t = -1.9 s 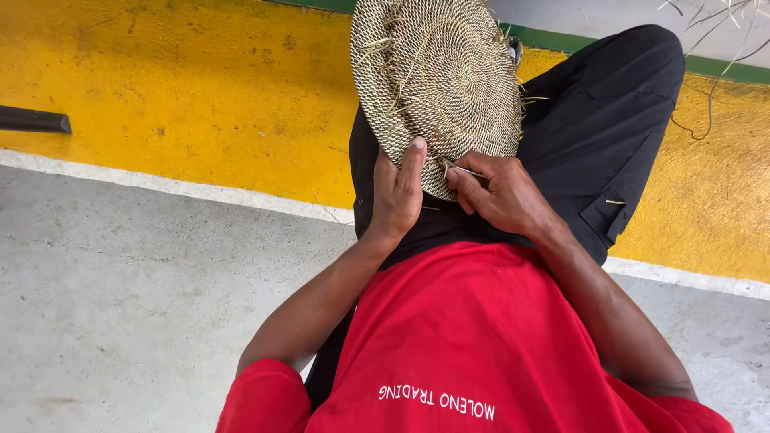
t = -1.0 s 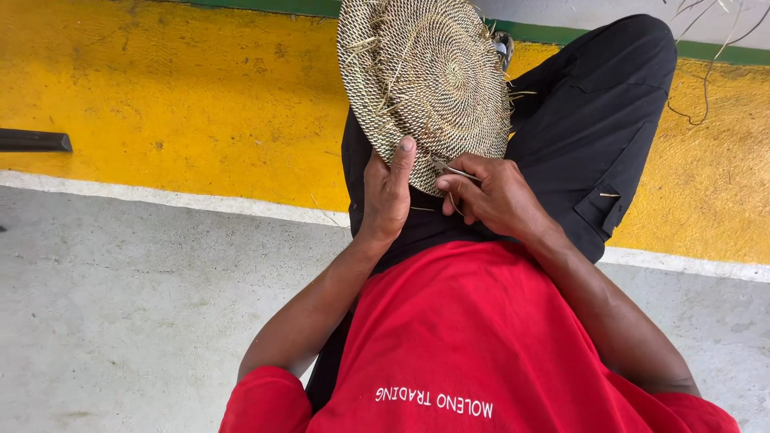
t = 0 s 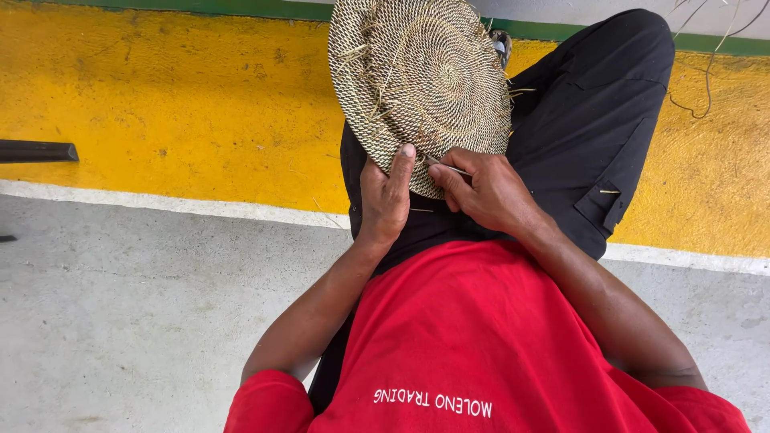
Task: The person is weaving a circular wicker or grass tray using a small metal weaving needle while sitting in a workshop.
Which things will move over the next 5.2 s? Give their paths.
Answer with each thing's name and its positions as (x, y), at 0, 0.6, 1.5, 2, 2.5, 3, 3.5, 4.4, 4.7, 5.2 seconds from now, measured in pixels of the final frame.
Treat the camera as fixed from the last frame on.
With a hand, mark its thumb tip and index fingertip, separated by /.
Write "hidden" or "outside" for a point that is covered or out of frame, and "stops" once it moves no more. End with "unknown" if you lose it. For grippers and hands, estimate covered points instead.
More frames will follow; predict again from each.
round woven grass tray: (423, 82) (428, 83) (423, 91) (426, 91) (424, 93) stops
small metal nippers: (448, 170) (450, 172) (442, 174) (440, 176) stops
left hand: (407, 150)/(413, 150) (422, 160)/(416, 151) (403, 162)/(401, 152) (413, 162)/(407, 152) (390, 158)/(400, 157) (394, 160)/(403, 173) (394, 162)/(408, 173) (391, 160)/(405, 168) (393, 160)/(404, 166) (397, 161)/(406, 170)
right hand: (434, 173)/(439, 186) (435, 171)/(444, 187) (430, 164)/(434, 191) (427, 164)/(432, 193) (422, 173)/(422, 194) stops

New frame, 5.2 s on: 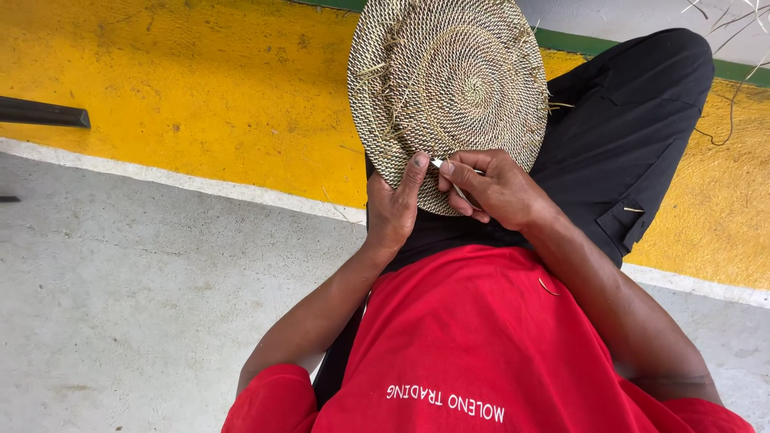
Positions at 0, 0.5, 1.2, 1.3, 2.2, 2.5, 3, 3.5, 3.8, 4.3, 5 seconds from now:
left hand: (418, 156)/(425, 166) (414, 152)/(421, 153) (421, 156)/(424, 162) (422, 156)/(423, 158) (411, 152)/(417, 148) (410, 152)/(417, 147) (417, 153)/(420, 150) (425, 156)/(421, 149) (410, 152)/(415, 146) (415, 153)/(420, 157) (408, 154)/(413, 145)

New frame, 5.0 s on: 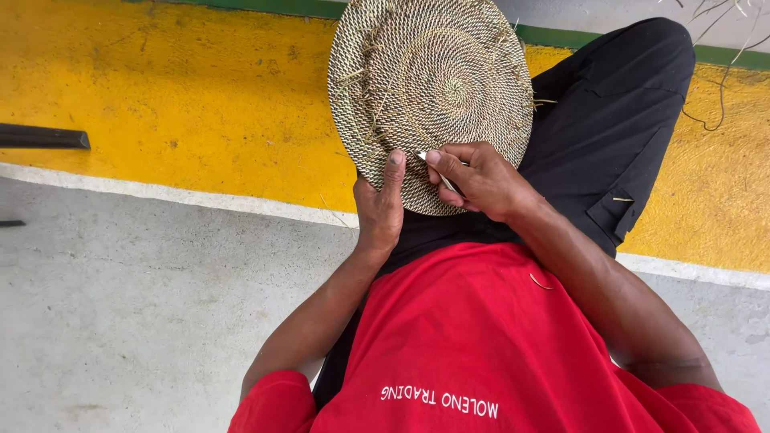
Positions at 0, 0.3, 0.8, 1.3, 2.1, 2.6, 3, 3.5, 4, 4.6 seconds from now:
round woven grass tray: (433, 99) (434, 96) outside (507, 7) (488, 76) (444, 90) (450, 85) (451, 88) (447, 89) (444, 89)
small metal nippers: (440, 173) (526, 124) (581, 130) (617, 120) (662, 65) (470, 207) (454, 203) (453, 200) (450, 202) (446, 202)
left hand: (398, 157)/(403, 148) (387, 151)/(387, 128) (448, 42)/outside (414, 76)/(395, 38) (384, 118)/(403, 97) (403, 143)/(411, 150) (413, 169)/(418, 174) (413, 176)/(413, 184) (412, 178)/(413, 184) (419, 185)/(411, 185)
right hand: (431, 152)/(435, 185) (536, 114)/(516, 137) (582, 126)/(566, 137) (603, 117)/(591, 117) (635, 65)/(635, 66) (459, 202)/(453, 212) (442, 202)/(442, 216) (441, 196)/(442, 214) (436, 196)/(440, 218) (434, 192)/(442, 218)

